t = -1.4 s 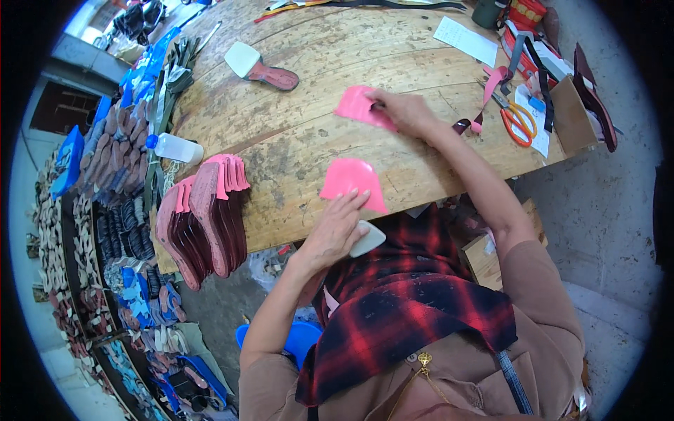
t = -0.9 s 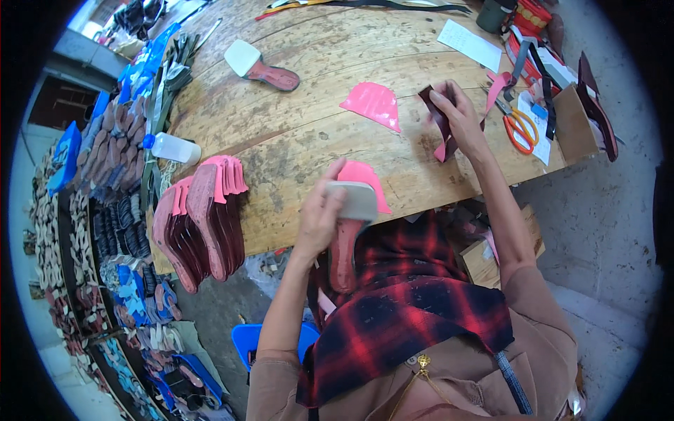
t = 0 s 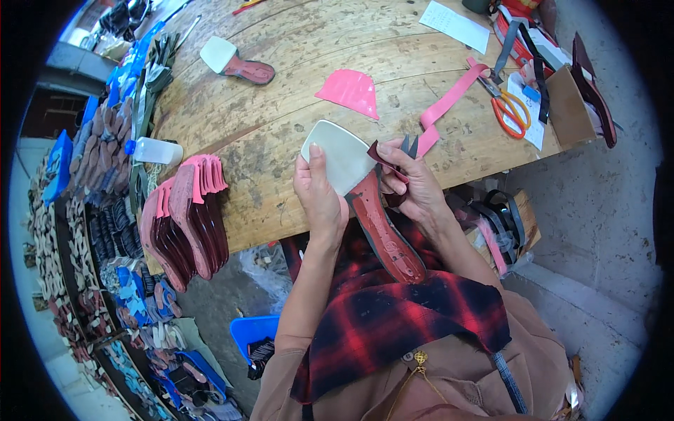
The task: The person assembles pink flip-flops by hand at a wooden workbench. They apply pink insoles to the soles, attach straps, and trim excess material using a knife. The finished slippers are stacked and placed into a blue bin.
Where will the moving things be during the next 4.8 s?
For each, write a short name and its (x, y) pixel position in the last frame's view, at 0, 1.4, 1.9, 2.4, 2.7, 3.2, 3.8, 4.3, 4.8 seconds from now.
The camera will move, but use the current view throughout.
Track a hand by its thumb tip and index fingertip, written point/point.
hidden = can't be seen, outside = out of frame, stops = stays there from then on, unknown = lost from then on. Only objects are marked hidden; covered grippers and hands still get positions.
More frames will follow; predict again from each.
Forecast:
maroon shoe sole with white forepart: (364, 195) (392, 174) (379, 148) (424, 224) (428, 238) (418, 206) (419, 231) (414, 241) (408, 259)
long pink and maroon strip: (434, 114) (494, 84) (444, 121) (467, 150) (463, 145) (456, 152) (442, 137) (453, 139) (466, 152)
small black thread snips: (409, 151) hidden (437, 185) hidden hidden hidden (459, 161) (453, 158) (447, 155)
left hand: (312, 148)/(321, 141) (378, 245)/(368, 181) (391, 224)/(398, 196) (390, 300)/(395, 219) (383, 300)/(398, 223) (406, 265)/(398, 205) (416, 273)/(422, 218) (400, 240)/(395, 251) (379, 269)/(380, 272)
right hand: (386, 148)/(384, 150) (543, 66)/(543, 61) (415, 174)/(406, 181) (444, 210)/(435, 208) (453, 210)/(438, 206) (482, 191)/(440, 180) (442, 154)/(436, 159) (468, 155)/(455, 168) (461, 169)/(444, 194)

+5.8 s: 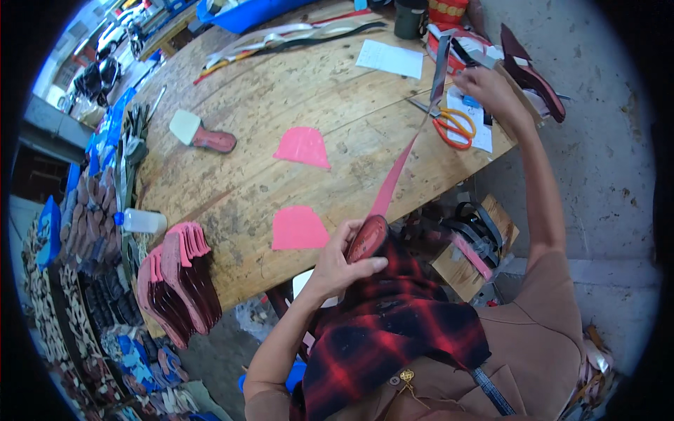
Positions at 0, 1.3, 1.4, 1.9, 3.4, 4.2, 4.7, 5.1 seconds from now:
maroon shoe sole with white forepart: (358, 248) (326, 181) (328, 177) (347, 232) (381, 221) (349, 250) (351, 264) (350, 264)
long pink and maroon strip: (411, 145) (397, 174) (396, 167) (386, 188) (389, 155) (353, 185) stops
left hand: (381, 263)/(367, 222) (359, 179)/(316, 146) (361, 173)/(319, 143) (325, 157)/(317, 148) (390, 258)/(382, 195) (342, 275)/(338, 222) (345, 286)/(351, 233) (351, 295)/(354, 234)
right hand: (457, 81)/(463, 84) (363, 180)/(351, 171) (361, 168)/(350, 158) (370, 213)/(359, 205) (391, 160)/(385, 162) (370, 207)/(355, 220) (368, 225)/(357, 223) (366, 225)/(356, 222)

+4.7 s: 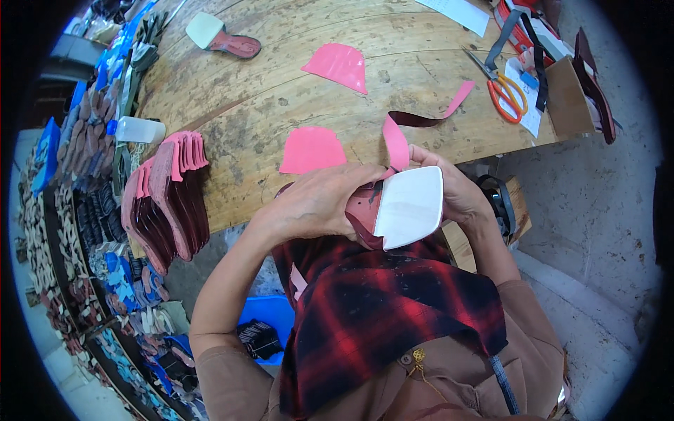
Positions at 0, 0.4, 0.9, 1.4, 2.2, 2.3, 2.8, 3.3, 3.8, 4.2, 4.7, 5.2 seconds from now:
maroon shoe sole with white forepart: (374, 208) (374, 208) (283, 184) (277, 190) (291, 209) (290, 210) (297, 209) (302, 208) (301, 193) (307, 194) (309, 177) (381, 211)
long pink and maroon strip: (405, 119) (407, 119) (417, 105) stops
small black thread snips: hidden hidden (438, 141) (411, 160) (376, 231) (381, 191) (338, 178) (364, 177) (382, 176) (368, 192) (397, 184) (424, 177)
left hand: (361, 233)/(382, 172) (366, 245)/(387, 174) (241, 225)/(331, 172) (223, 211)/(289, 219) (246, 242)/(315, 253) (246, 244)/(317, 253) (256, 237)/(323, 241) (257, 244)/(342, 228) (331, 247)/(353, 202) (353, 251)/(355, 215) (363, 236)/(351, 206) (392, 253)/(383, 191)
right hand: (406, 168)/(391, 163) (404, 167)/(392, 161) (448, 114)/(419, 118) (403, 148)/(383, 151) (348, 238)/(347, 227) (353, 197)/(345, 202) (305, 190)/(315, 203) (342, 177)/(337, 199) (354, 186)/(356, 191) (365, 200)/(365, 179) (470, 169)/(472, 158) (398, 173)/(387, 182)

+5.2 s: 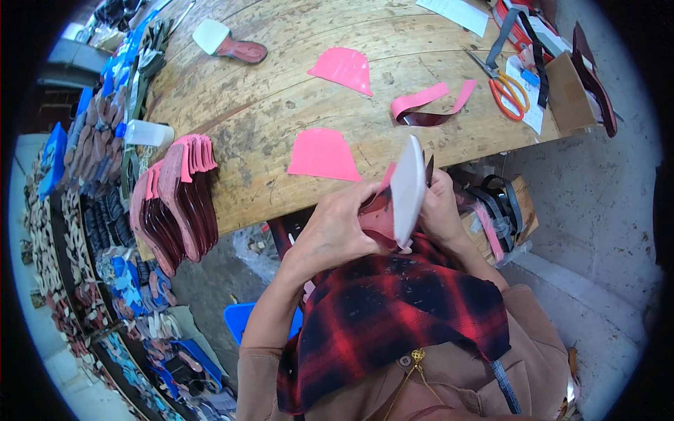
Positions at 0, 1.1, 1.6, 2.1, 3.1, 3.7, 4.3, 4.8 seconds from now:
maroon shoe sole with white forepart: (388, 208) (381, 187) (377, 206) (330, 184) (266, 168) (288, 190) (275, 196) (237, 203)
small black thread snips: (429, 174) hidden hidden hidden (332, 212) hidden hidden hidden
left hand: (399, 249)/(389, 189) (370, 197)/(365, 155) (356, 200)/(369, 204) (291, 181)/(300, 177) (232, 159)/(246, 153) (253, 170)/(288, 147) (257, 199)/(270, 175) (217, 191)/(220, 166)
right hand: (403, 170)/(393, 180) (388, 195)/(389, 164) (390, 178)/(379, 169) (346, 136)/(338, 123) (319, 220)/(323, 219) (300, 181)/(300, 190) (349, 189)/(348, 189) (336, 198)/(347, 205)

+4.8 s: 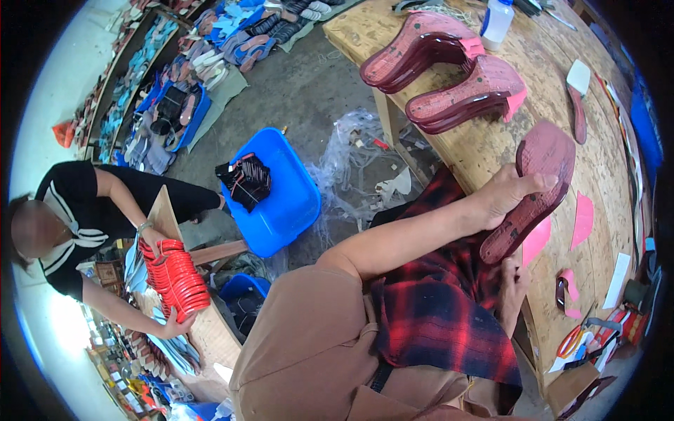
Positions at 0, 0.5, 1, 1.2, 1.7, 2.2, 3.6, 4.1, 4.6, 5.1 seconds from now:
maroon shoe sole with white forepart: (532, 192) (485, 204) (505, 213) (504, 222) (518, 249) (512, 245) (495, 81) stops
maroon shoe sole with white forepart: (577, 99) (577, 99) (577, 99) (577, 99) (577, 99) (577, 99) (577, 99) (566, 84) (552, 184) (535, 254)
long pink and maroon strip: (567, 292) (567, 292) (567, 292) (567, 292) (567, 292) (567, 292) (573, 357) (551, 320) (572, 308) (550, 297)
pink bell-shaped piece: (536, 240) (537, 220) (536, 218) (523, 240) (535, 221) (535, 225) (513, 98) (522, 97) stops
small black thread snips: hidden (519, 241) (533, 268) (546, 262) (547, 271) (545, 278) hidden hidden (576, 283) (567, 278)
left hand: (553, 182)/(556, 169) (496, 207)/(494, 192) (517, 228)/(517, 220) (510, 228)/(511, 220) (510, 259)/(510, 258) (504, 252)/(507, 248) (489, 100)/(480, 55) (568, 97)/(563, 98) (562, 183)/(555, 178) (540, 252)/(534, 258)
right hand: (517, 258)/(506, 264) (520, 246)/(532, 232) (534, 246)/(549, 237) (543, 247)/(533, 242) (553, 253)/(541, 249) (552, 257)/(538, 258) (582, 381)/(588, 374) (574, 324)/(572, 321) (584, 277)/(582, 268) (572, 263)/(568, 261)

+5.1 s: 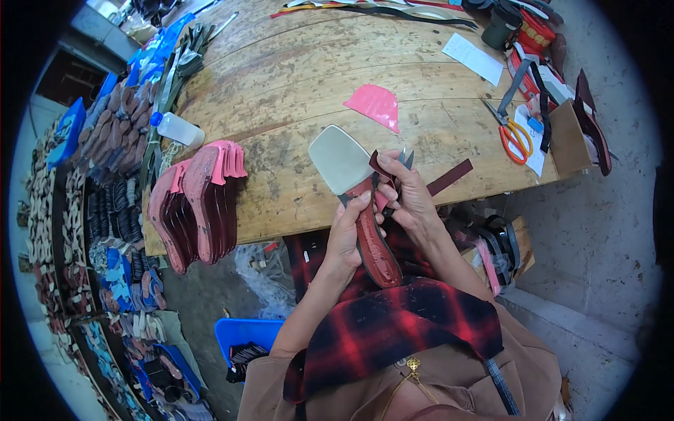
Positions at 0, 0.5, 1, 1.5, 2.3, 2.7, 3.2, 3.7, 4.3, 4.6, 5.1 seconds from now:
maroon shoe sole with white forepart: (360, 200) (362, 198) (409, 214) (380, 178) (418, 243) (413, 246) (403, 222) (404, 242) (396, 239) (395, 246) (380, 211)
long pink and maroon strip: (421, 189) (437, 185) (457, 174) (435, 170) (436, 198) (428, 198) (401, 188) (420, 188) (433, 173) (426, 173) (421, 156)
small black thread snips: (403, 165) (401, 178) (426, 163) (439, 178) (459, 203) (455, 205) (450, 192) (444, 181) (460, 181) (455, 183) (448, 170)
left hand: (362, 192)/(369, 199) (372, 194)/(369, 188) (386, 221)/(414, 152) (382, 184)/(396, 209) (387, 289)/(396, 230) (380, 292)/(398, 241) (408, 256)/(406, 217) (402, 281)/(414, 239) (395, 254)/(398, 227) (390, 248)/(383, 250) (422, 241)/(398, 177)
right hand: (386, 156)/(385, 159) (382, 166)/(383, 167) (410, 162)/(405, 172) (460, 173)/(453, 171) (446, 216)/(434, 215) (434, 214)/(432, 208) (449, 183)/(415, 190) (423, 176)/(419, 188) (450, 173)/(435, 178) (445, 173)/(432, 184) (430, 150)/(406, 146)

